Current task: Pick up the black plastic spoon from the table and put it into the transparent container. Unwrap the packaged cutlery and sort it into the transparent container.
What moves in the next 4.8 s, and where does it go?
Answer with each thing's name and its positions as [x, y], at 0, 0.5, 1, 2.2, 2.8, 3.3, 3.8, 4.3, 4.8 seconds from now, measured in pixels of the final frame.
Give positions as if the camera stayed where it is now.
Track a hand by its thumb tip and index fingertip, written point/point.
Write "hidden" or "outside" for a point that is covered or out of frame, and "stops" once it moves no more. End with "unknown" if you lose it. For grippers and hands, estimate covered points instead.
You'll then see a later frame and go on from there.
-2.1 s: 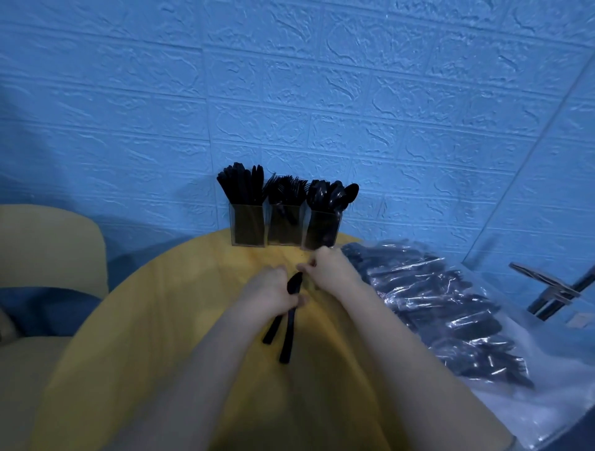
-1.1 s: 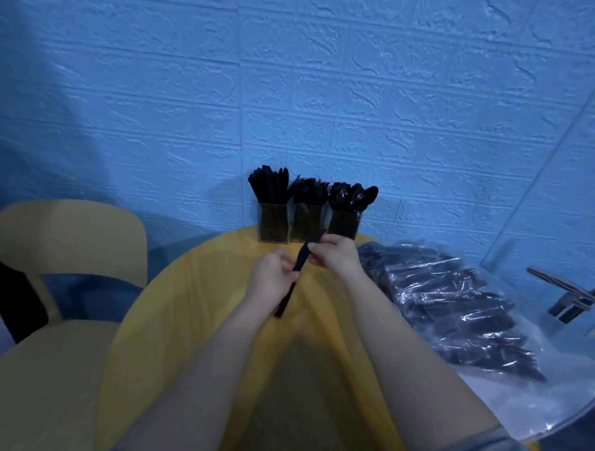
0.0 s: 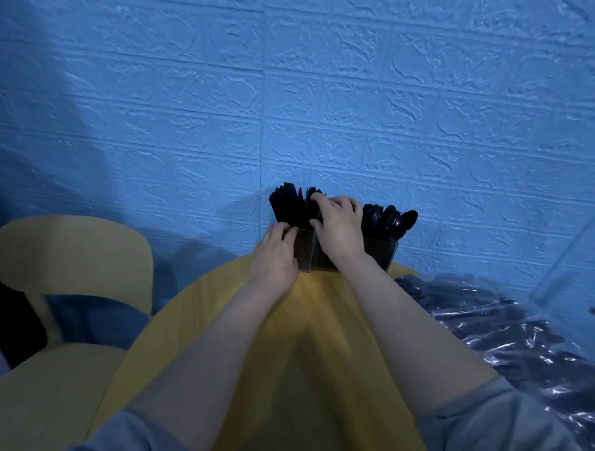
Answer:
large plastic bag of packaged cutlery: [507, 344] [507, 344] [507, 344] [533, 395] [513, 373] [538, 395] [585, 450] outside outside
bundle of wrapped black cutlery: hidden hidden hidden hidden hidden [551, 444] outside outside outside
left hand: [288, 250]/[294, 219] [301, 280]/[309, 251] outside/[534, 430] outside outside outside outside outside outside/[273, 425]
right hand: [315, 215]/[315, 192] [329, 251]/[334, 231] [569, 414]/[549, 398] outside [516, 441]/[524, 370] outside/[576, 442] outside outside outside/[346, 431]

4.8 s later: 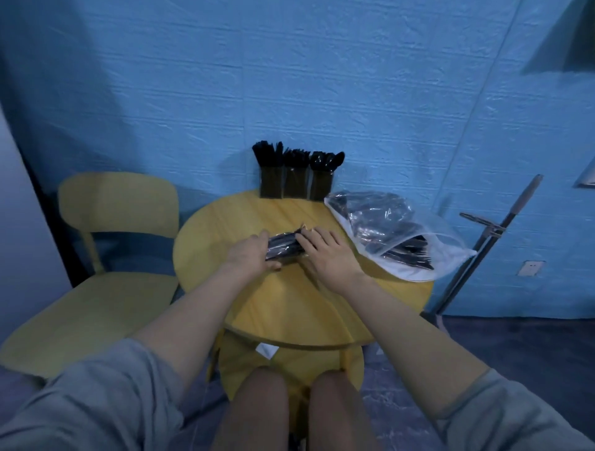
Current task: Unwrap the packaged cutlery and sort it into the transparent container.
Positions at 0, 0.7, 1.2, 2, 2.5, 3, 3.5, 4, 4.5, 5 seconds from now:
bundle of wrapped black cutlery: [284, 246] [276, 221] [259, 218] stops
bundle of wrapped black cutlery: hidden hidden hidden [396, 237] [393, 235] [393, 239] [400, 251] [404, 254] [391, 224] [273, 240]
left hand: [282, 263]/[266, 241] [283, 220]/[264, 203] [365, 227]/[371, 218] [380, 226]/[404, 207] [377, 220]/[402, 200] [375, 223]/[400, 204] [377, 242]/[405, 224] [375, 241]/[395, 223] [382, 205]/[381, 210] [273, 247]/[274, 235]
right hand: [303, 258]/[298, 228] [294, 230]/[295, 210] [390, 228]/[385, 228] [389, 251]/[397, 231] [387, 248]/[387, 219] [387, 256]/[390, 239] [406, 262]/[401, 244] [421, 282]/[416, 263] [397, 229]/[393, 220] [285, 261]/[284, 230]

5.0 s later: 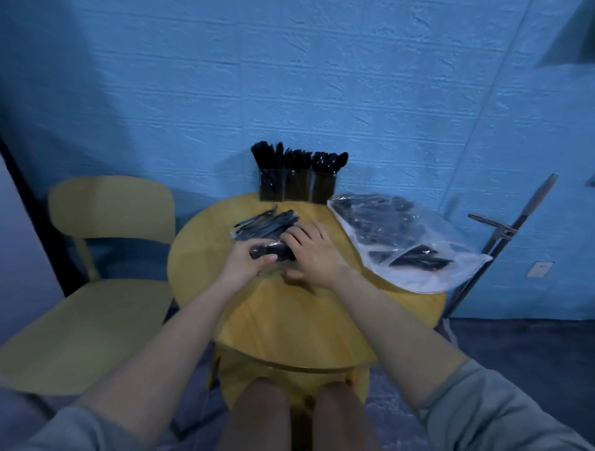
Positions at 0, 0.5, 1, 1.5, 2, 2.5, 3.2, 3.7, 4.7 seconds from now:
bundle of wrapped black cutlery: [274, 251] [283, 230] [290, 224] [294, 220] stops
black plastic cutlery set: hidden hidden [287, 213] [288, 223] [279, 226] [281, 219] [281, 217] [278, 221] [278, 223]
clear plastic wrapper: hidden hidden [286, 219] [289, 231] [280, 237] [285, 227] [286, 225] [283, 229] [275, 233]
left hand: [274, 257]/[275, 243] [284, 240]/[272, 222] [286, 224]/[279, 212] [286, 215]/[282, 207] [292, 218]/[294, 203] [294, 221]/[297, 207] [282, 227]/[288, 222] [290, 239]/[292, 224] [284, 240]/[284, 224]
right hand: [287, 271]/[285, 237] [293, 239]/[291, 219] [298, 221]/[296, 219] [294, 215]/[300, 196] [289, 214]/[289, 212] [307, 206]/[305, 217] [301, 213]/[301, 209] [306, 221]/[299, 221] [305, 222]/[302, 221]

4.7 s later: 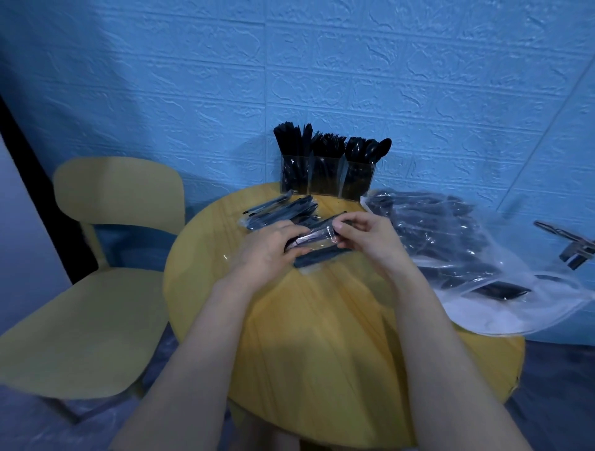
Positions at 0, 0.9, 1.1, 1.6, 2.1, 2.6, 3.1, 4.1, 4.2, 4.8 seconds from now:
black plastic cutlery set: [302, 238] [322, 290] [318, 307] stops
clear plastic wrapper: [296, 241] [246, 241] [233, 263] stops
black plastic cutlery set: [321, 256] [321, 256] [321, 256] [319, 258] [348, 209] [326, 236] [338, 234] [314, 237] [312, 236] [322, 252]
clear plastic wrapper: [321, 256] [321, 256] [321, 256] [319, 258] [346, 199] [326, 233] [339, 231] [315, 236] [313, 235] [326, 253]
left hand: [307, 247]/[308, 226] [260, 235]/[257, 213] [298, 239]/[301, 233] [309, 274]/[306, 239] [334, 211]/[327, 193] [323, 211]/[327, 202] [355, 232]/[343, 202] [338, 245]/[335, 230] [332, 254]/[328, 225] [328, 260]/[339, 233]
right hand: [335, 226]/[331, 224] [355, 276]/[353, 281] [357, 264]/[353, 267] [324, 262]/[314, 242] [337, 207]/[349, 202] [338, 202]/[339, 183] [351, 193]/[347, 177] [367, 198]/[367, 196] [376, 202]/[386, 195] [369, 244]/[354, 238]

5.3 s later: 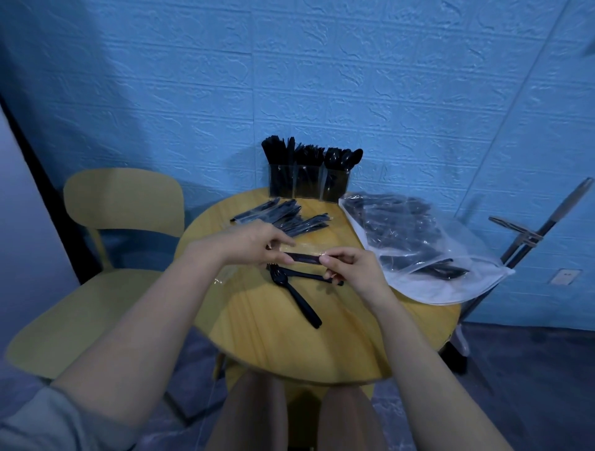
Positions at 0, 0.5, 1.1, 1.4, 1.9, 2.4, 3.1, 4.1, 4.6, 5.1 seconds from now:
bundle of wrapped black cutlery: [307, 224] [307, 224] [307, 224] [287, 228] [297, 220] [292, 230] hidden hidden hidden hidden
black plastic cutlery set: [299, 258] [313, 247] [311, 261] stops
clear plastic wrapper: [274, 253] [229, 247] [231, 248] [234, 251] [229, 257] stops
black plastic cutlery set: hidden hidden hidden hidden hidden [295, 232] [337, 207] [302, 245] [292, 258] [285, 277]
clear plastic wrapper: hidden hidden hidden hidden hidden [294, 231] [337, 201] [302, 245] [292, 258] [285, 277]
wrapped black cutlery packet: hidden hidden hidden hidden hidden [298, 238] [314, 239] stops
left hand: [294, 259]/[300, 243] [232, 233]/[232, 227] [231, 229]/[215, 221] [234, 231]/[223, 221] [252, 232]/[250, 218] [283, 236]/[280, 225] [311, 207]/[308, 194] [306, 235]/[313, 227] [306, 245]/[316, 234] [301, 280]/[305, 253]
right hand: [321, 259]/[319, 258] [346, 253]/[340, 251] [327, 250]/[324, 250] [308, 228]/[294, 216] [313, 222]/[307, 219] [306, 230]/[304, 226] [338, 188]/[343, 183] [315, 227]/[311, 227] [345, 240]/[342, 242] [325, 271]/[321, 265]

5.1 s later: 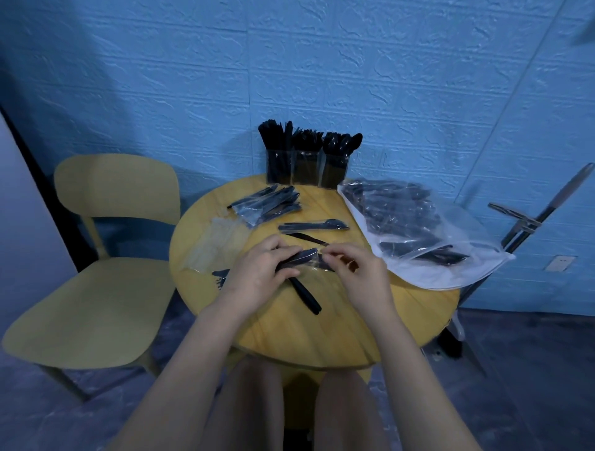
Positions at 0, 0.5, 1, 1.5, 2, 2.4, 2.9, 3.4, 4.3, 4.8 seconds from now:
black plastic cutlery set: [284, 263] [284, 266] [286, 260] [294, 260] [289, 258] [324, 239] [304, 246] [313, 254] stops
clear plastic wrapper: [284, 263] [280, 267] [281, 262] [284, 264] [280, 261] [243, 241] [222, 231] [227, 228] [225, 239] [225, 239]
wrapped black cutlery packet: [313, 226] [313, 226] [313, 226] [313, 226] [313, 226] [313, 226] [313, 226] [305, 225] [302, 223] [300, 233]
left hand: [300, 266]/[304, 239] [306, 269]/[314, 244] [304, 266]/[316, 239] [289, 269]/[304, 236] [272, 266]/[285, 229] [230, 248]/[231, 221] [223, 231]/[203, 207] [230, 222]/[224, 207] [298, 203]/[295, 184] [311, 213]/[308, 196]
right hand: [324, 257]/[321, 251] [313, 262]/[311, 253] [317, 265]/[314, 259] [324, 265]/[322, 259] [321, 265]/[320, 256] [358, 252]/[358, 242] [338, 260]/[341, 252] [320, 226]/[316, 217] [305, 222]/[297, 214] [324, 203]/[330, 192]

